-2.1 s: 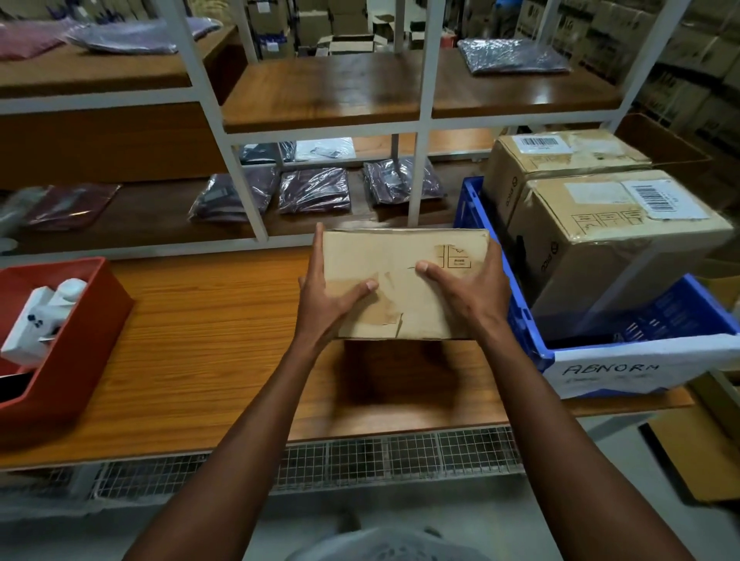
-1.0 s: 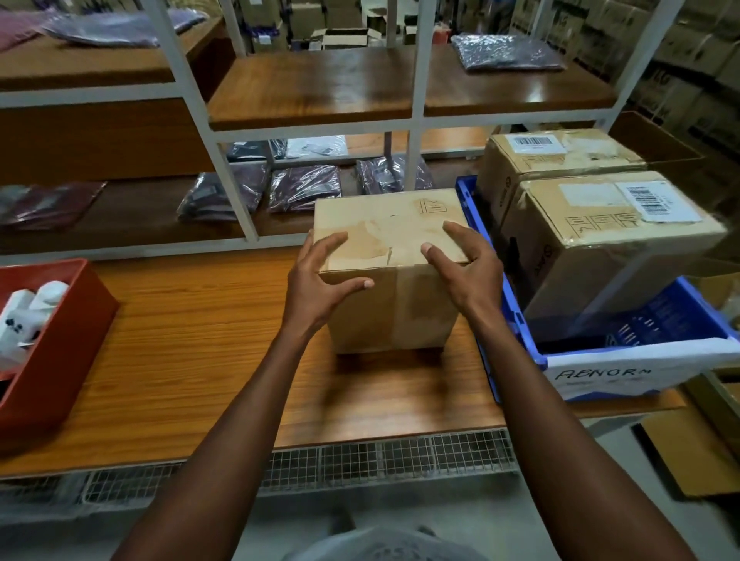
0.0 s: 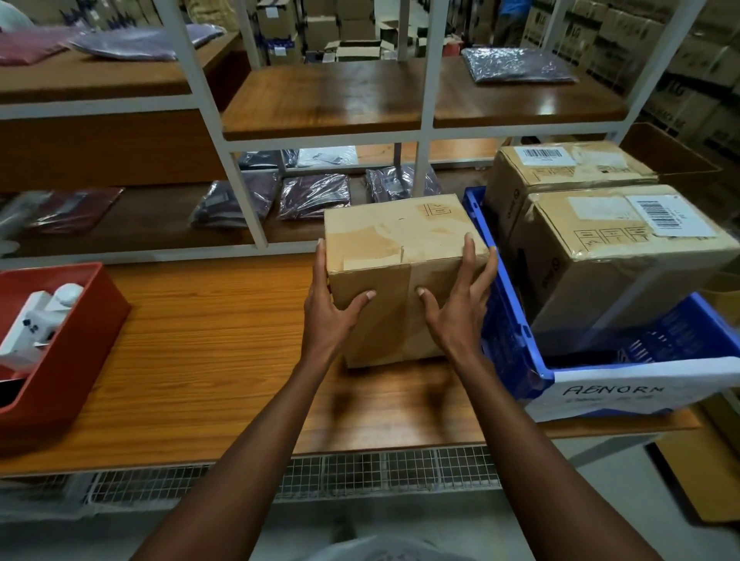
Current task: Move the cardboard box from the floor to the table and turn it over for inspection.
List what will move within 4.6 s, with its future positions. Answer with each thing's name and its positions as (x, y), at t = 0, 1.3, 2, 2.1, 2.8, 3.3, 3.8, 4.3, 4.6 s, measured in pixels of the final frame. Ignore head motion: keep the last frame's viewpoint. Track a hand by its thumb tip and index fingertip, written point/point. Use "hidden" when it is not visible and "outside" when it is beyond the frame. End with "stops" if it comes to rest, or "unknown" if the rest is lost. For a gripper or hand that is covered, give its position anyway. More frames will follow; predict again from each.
PICO cardboard box: (401, 278) (398, 282) (393, 284) (394, 281) (399, 293) (401, 276) (394, 264) (393, 269) (390, 296)
left hand: (372, 289)/(320, 240) (348, 257)/(338, 240) (377, 283)/(355, 243) (381, 281)/(346, 226) (381, 242)/(339, 201) (402, 319)/(347, 254) (387, 297)/(349, 260) (410, 365)/(367, 277) (387, 334)/(364, 291)
right hand: (418, 289)/(469, 235) (366, 317)/(407, 258) (413, 275)/(423, 241) (426, 262)/(430, 240) (404, 280)/(450, 239) (414, 245)/(445, 231) (401, 315)/(440, 269) (416, 289)/(438, 263) (404, 306)/(435, 268)

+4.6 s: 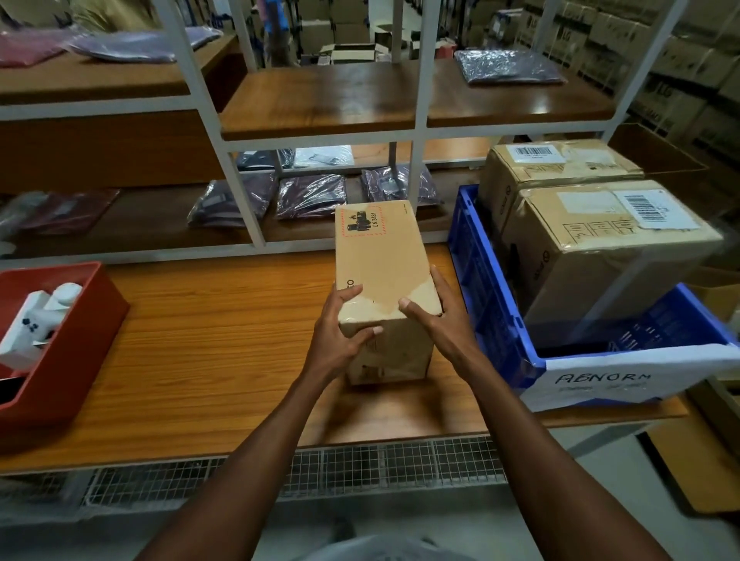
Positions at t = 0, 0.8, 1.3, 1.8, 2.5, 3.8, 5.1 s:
PICO cardboard box: (386, 289) (395, 297) (390, 262) (401, 260) (398, 284) (399, 281) (388, 296)
left hand: (384, 326)/(361, 285) (388, 315)/(345, 257) (373, 260)/(347, 230) (403, 329)/(360, 245) (400, 330)/(354, 269) (388, 311)/(351, 264) (395, 353)/(341, 292)
right hand: (401, 299)/(430, 263) (421, 260)/(449, 245) (401, 278)/(446, 225) (414, 252)/(444, 221) (415, 283)/(434, 244) (412, 274)/(443, 242) (410, 293)/(425, 270)

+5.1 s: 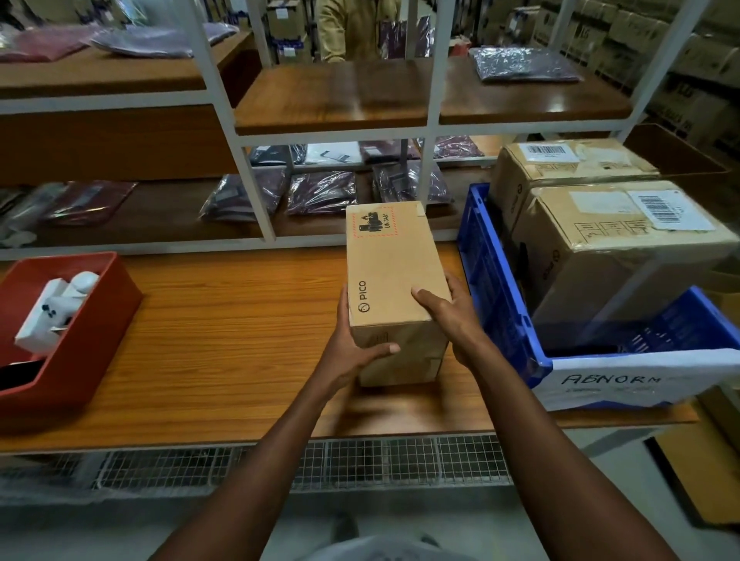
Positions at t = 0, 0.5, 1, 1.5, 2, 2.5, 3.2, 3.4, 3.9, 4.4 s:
PICO cardboard box: (395, 291) (392, 289) (399, 297) (377, 275) (376, 266) (377, 270) (376, 292) (384, 290) (384, 276) (379, 282)
left hand: (401, 347)/(349, 286) (380, 309)/(347, 279) (400, 323)/(343, 257) (358, 286)/(326, 256) (337, 266)/(296, 245) (383, 284)/(304, 227) (326, 293)/(287, 241) (314, 284)/(292, 248) (285, 253)/(306, 266) (319, 302)/(301, 289)
right hand: (418, 288)/(433, 266) (401, 324)/(446, 265) (425, 264)/(455, 239) (392, 299)/(438, 239) (377, 297)/(412, 238) (401, 284)/(397, 249) (441, 263)/(456, 267) (445, 262)/(462, 265) (441, 294)/(463, 262) (430, 297)/(453, 281)

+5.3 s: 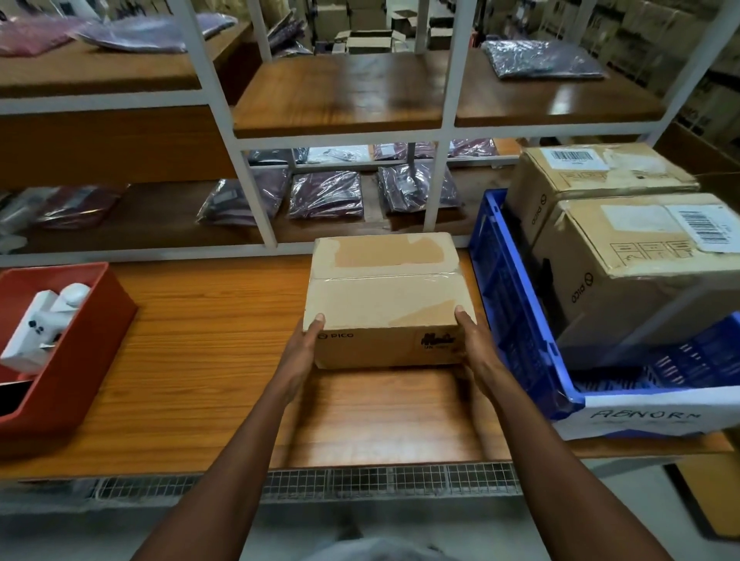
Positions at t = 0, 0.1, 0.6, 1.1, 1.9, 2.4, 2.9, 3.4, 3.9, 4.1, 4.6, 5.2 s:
PICO cardboard box: (387, 301) (387, 295) (386, 281) (386, 279) (386, 279) (391, 281) (391, 281) (387, 280) (385, 273) stops
left hand: (322, 309)/(315, 309) (322, 305)/(316, 304) (323, 287)/(318, 290) (323, 285)/(315, 288) (325, 287)/(319, 292) (338, 309)/(329, 288) (350, 322)/(337, 299) (328, 314)/(312, 298) (330, 305)/(310, 292) (330, 305)/(314, 290) (376, 308)/(376, 290) (569, 530)/(588, 545)
right hand: (459, 302)/(467, 301) (457, 298)/(463, 296) (454, 283)/(454, 287) (454, 284)/(455, 286) (453, 282)/(459, 283) (469, 301)/(484, 280) (474, 317)/(481, 297) (454, 311)/(472, 288) (447, 304)/(468, 280) (447, 302)/(469, 280) (475, 318)/(476, 300) outside

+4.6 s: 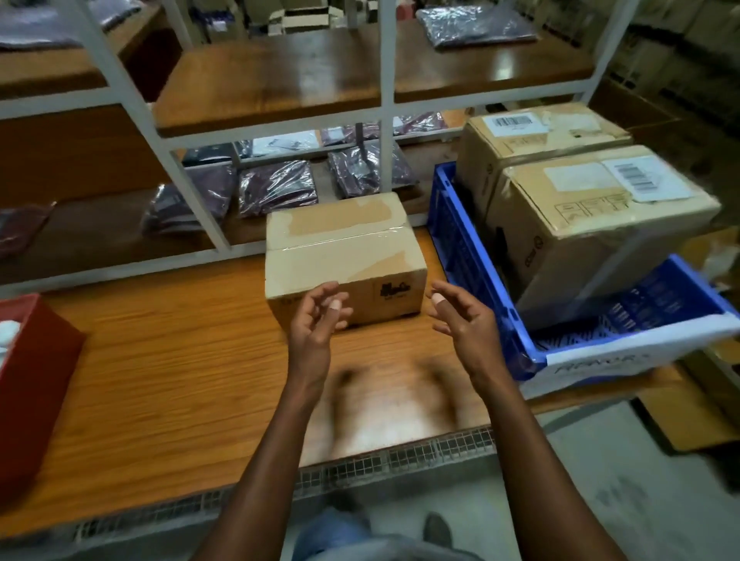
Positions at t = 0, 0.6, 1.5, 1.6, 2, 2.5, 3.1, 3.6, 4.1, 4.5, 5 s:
left hand: (336, 302)/(334, 283) (540, 492)/(560, 501) unknown
right hand: (436, 298)/(435, 280) outside unknown

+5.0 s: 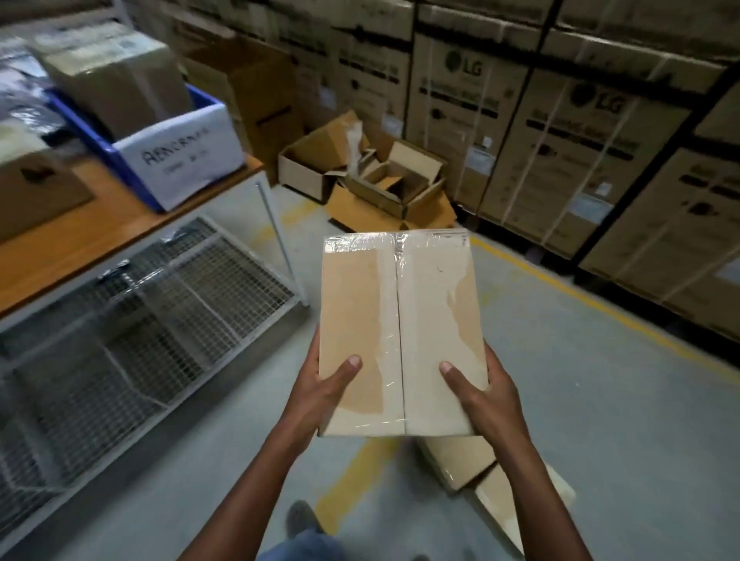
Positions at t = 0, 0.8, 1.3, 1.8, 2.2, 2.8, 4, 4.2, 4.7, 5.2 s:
cardboard box with white shipping label: (401, 333) (32, 285) (0, 223) outside outside outside outside outside outside outside
left hand: (360, 358)/(340, 324) outside outside outside outside outside outside outside outside outside
right hand: (445, 362)/(467, 333) (70, 282)/(84, 251) (43, 219)/(51, 189) (56, 215)/(49, 180) (64, 216)/(39, 171) outside outside/(6, 171) outside/(19, 176) outside/(39, 171) outside/(8, 150)

